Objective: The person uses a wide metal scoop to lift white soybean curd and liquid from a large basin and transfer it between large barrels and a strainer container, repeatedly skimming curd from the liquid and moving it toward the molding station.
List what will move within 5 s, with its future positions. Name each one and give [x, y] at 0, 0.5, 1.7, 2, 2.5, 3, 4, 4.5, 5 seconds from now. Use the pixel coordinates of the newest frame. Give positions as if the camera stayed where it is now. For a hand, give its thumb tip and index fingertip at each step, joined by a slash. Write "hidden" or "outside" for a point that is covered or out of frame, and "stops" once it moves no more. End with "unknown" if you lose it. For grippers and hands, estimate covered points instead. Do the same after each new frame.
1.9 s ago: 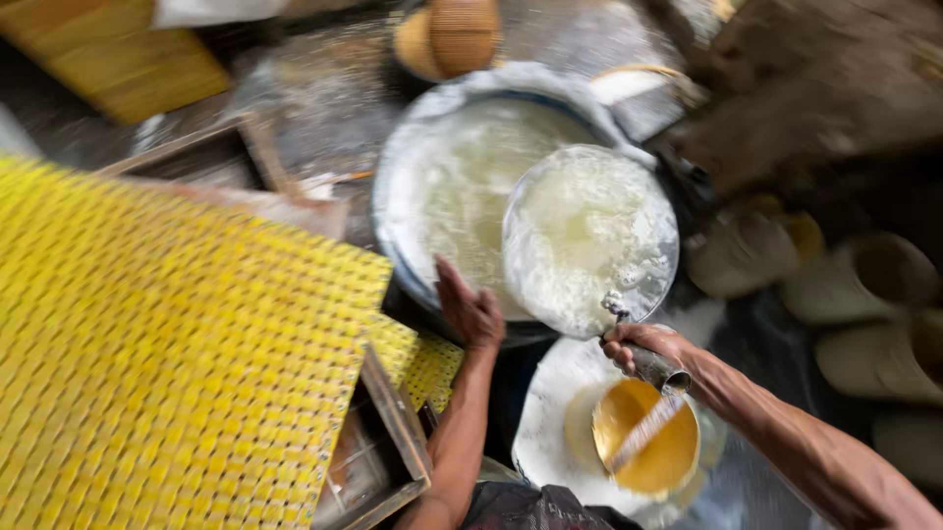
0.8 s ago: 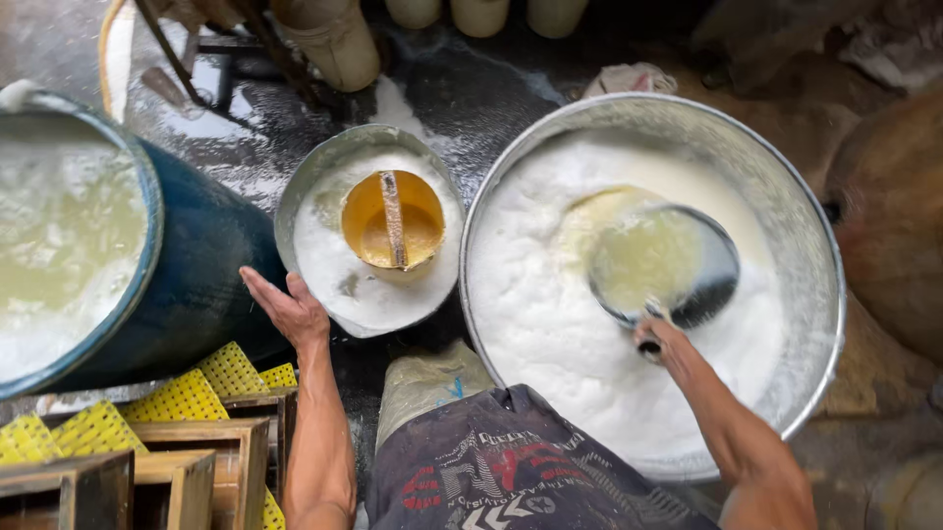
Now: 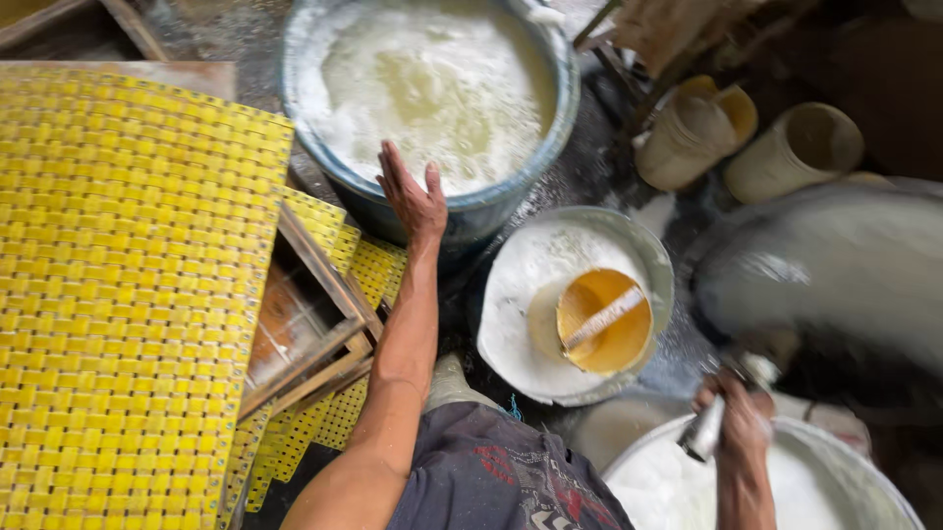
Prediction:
wide round metal scoop with handle: [832, 302] [492, 36] [630, 268] [710, 443] outside outside outside outside outside
left hand: [434, 158]/[386, 134] [428, 170]/[389, 150] [424, 159]/[387, 139] [492, 246]/[464, 211] [559, 339]/[555, 299] [597, 463]/[606, 421] [571, 512]/[575, 455] [582, 506]/[585, 446] [598, 519]/[603, 454]
right hand: [723, 372]/[719, 381] [524, 97]/[539, 83] [632, 364]/[627, 367] [662, 512]/[664, 518] outside outside outside outside outside

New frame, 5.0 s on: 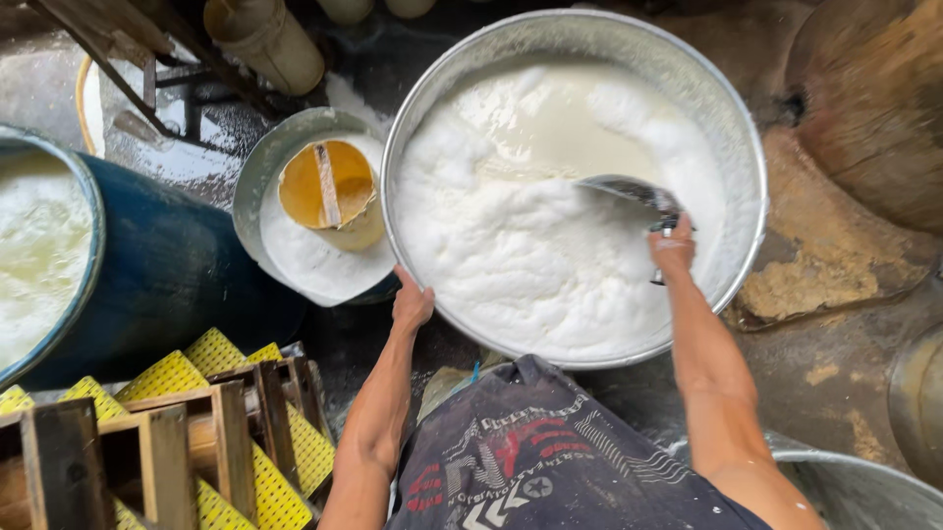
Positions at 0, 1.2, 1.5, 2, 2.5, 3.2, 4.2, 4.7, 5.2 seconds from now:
wide round metal scoop with handle: [634, 194] [504, 98] [522, 151] [611, 206] [628, 235] [506, 92] [619, 216] [608, 222] [533, 98]
right hand: [646, 220]/[686, 196] [523, 119]/[533, 112] [539, 167]/[557, 147] [629, 232]/[648, 217] [632, 283]/[645, 275] [528, 120]/[539, 112] [632, 237]/[658, 221] [613, 263]/[624, 260] [547, 128]/[557, 118]

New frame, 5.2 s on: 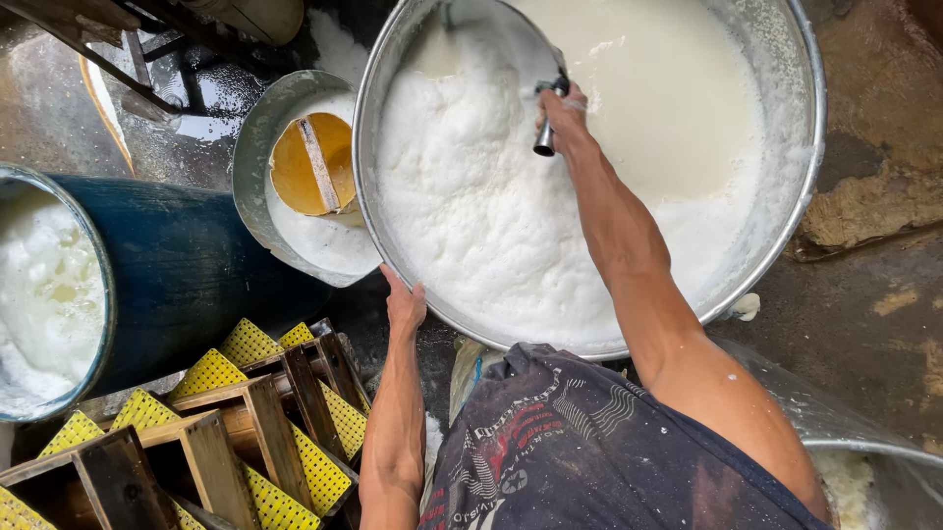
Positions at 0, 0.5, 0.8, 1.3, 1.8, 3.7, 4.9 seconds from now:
wide round metal scoop with handle: [513, 44] [497, 106] [554, 138] [660, 202] [594, 105] hidden [2, 272]
left hand: [422, 278]/[372, 253] [422, 277]/[373, 252] [424, 274]/[373, 249] [426, 272]/[376, 246] [423, 277]/[377, 251] [263, 305]/[245, 312] [137, 344]/[157, 353]
right hand: [533, 82]/[547, 64] [522, 116]/[538, 87] [579, 156]/[603, 117] [682, 247]/[701, 231] [601, 161]/[602, 165] unknown

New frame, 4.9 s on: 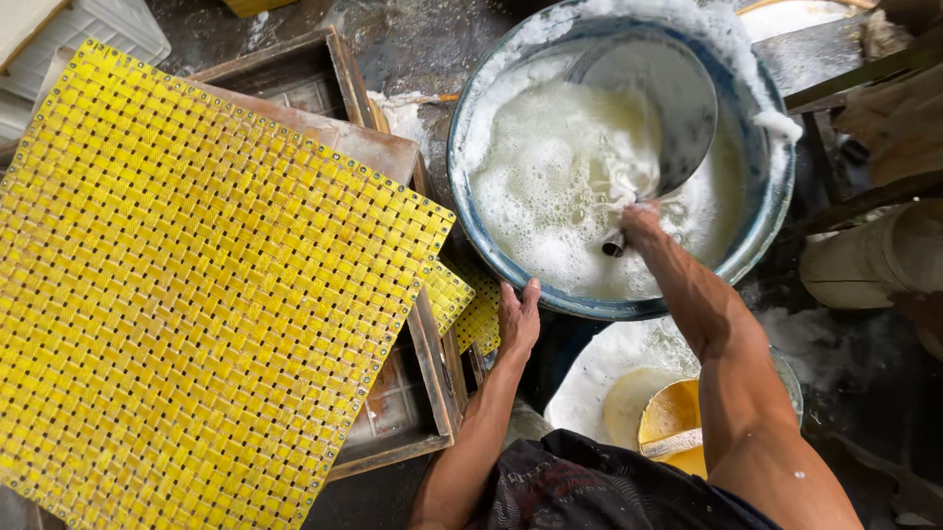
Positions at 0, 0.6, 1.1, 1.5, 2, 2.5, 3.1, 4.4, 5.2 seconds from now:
wide round metal scoop with handle: [645, 121] [612, 178] [713, 442] outside outside outside [755, 166] [725, 338] outside
left hand: [535, 278]/[514, 266] [543, 265]/[523, 258] [588, 349]/[590, 339] outside/[672, 525] outside [589, 338]/[554, 315] [566, 276]/[528, 259] [566, 277]/[555, 282] [572, 447]/[562, 407]
right hand: [623, 180]/[623, 178] [595, 266]/[598, 271] [664, 527]/[657, 528] outside outside outside [709, 281]/[702, 295] [686, 445]/[680, 453] outside

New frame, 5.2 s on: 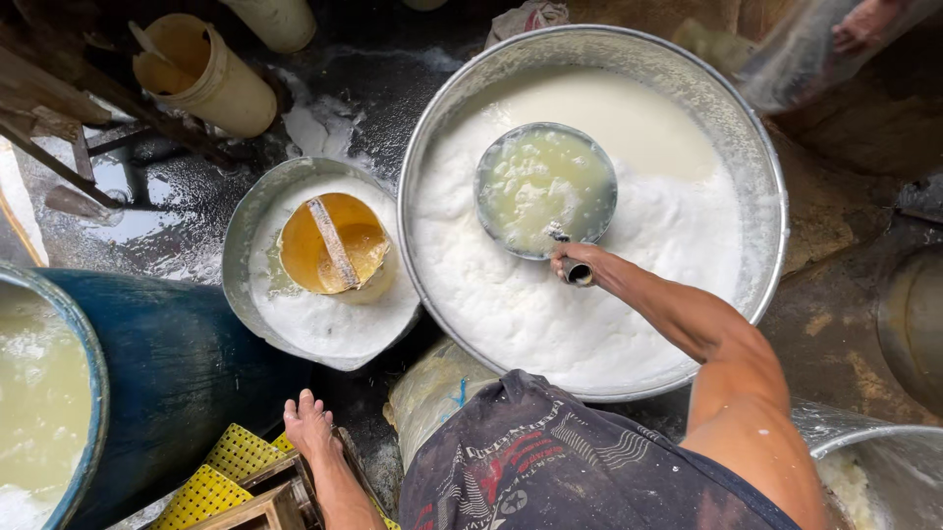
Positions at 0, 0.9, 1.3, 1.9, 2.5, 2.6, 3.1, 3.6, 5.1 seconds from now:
wide round metal scoop with handle: [545, 193] [751, 240] [674, 171] [555, 105] [611, 184] [632, 196] [681, 254] [606, 173] [677, 257]
left hand: [303, 387]/[286, 395] [437, 294]/[408, 270] [430, 301]/[394, 274] [430, 303]/[392, 277] [437, 298]/[405, 263] [438, 296]/[407, 261] [438, 293]/[408, 256] [431, 300]/[403, 266] [439, 293]/[401, 260]
right hand: [546, 254]/[548, 259] [739, 300]/[768, 292] [678, 206]/[695, 207] [573, 129]/[584, 125] [622, 206]/[637, 190] [644, 219]/[659, 205] [694, 294]/[718, 286] [611, 220]/[619, 219] [689, 296]/[702, 286]

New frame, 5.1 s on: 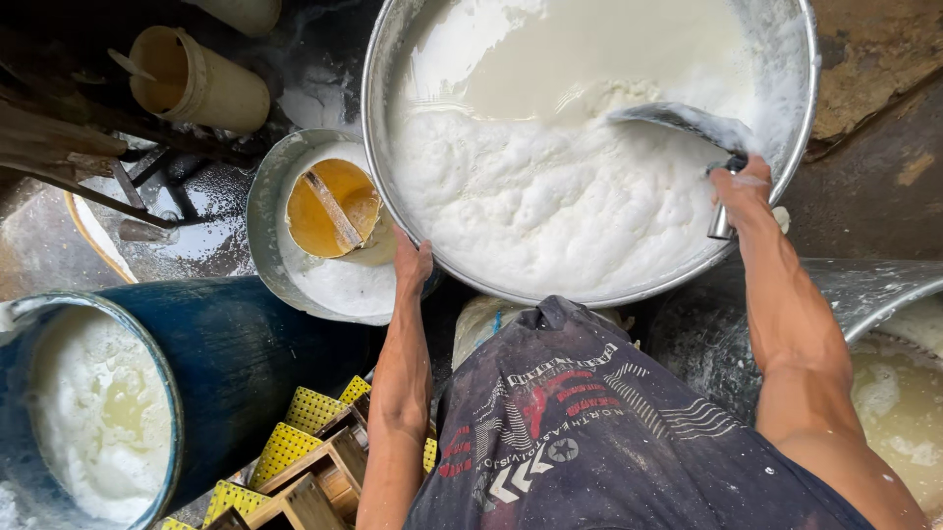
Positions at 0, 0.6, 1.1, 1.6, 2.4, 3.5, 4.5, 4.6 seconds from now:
wide round metal scoop with handle: [690, 127] [591, 74] [473, 6] [537, 94] [669, 145] [504, 76] [664, 149] [649, 132]
right hand: [709, 168]/[726, 153] [603, 128]/[610, 129] [497, 29]/[506, 12] [555, 102]/[562, 80] [688, 191]/[706, 181] [519, 85]/[527, 63] [685, 203]/[700, 191] [663, 192]/[674, 187]

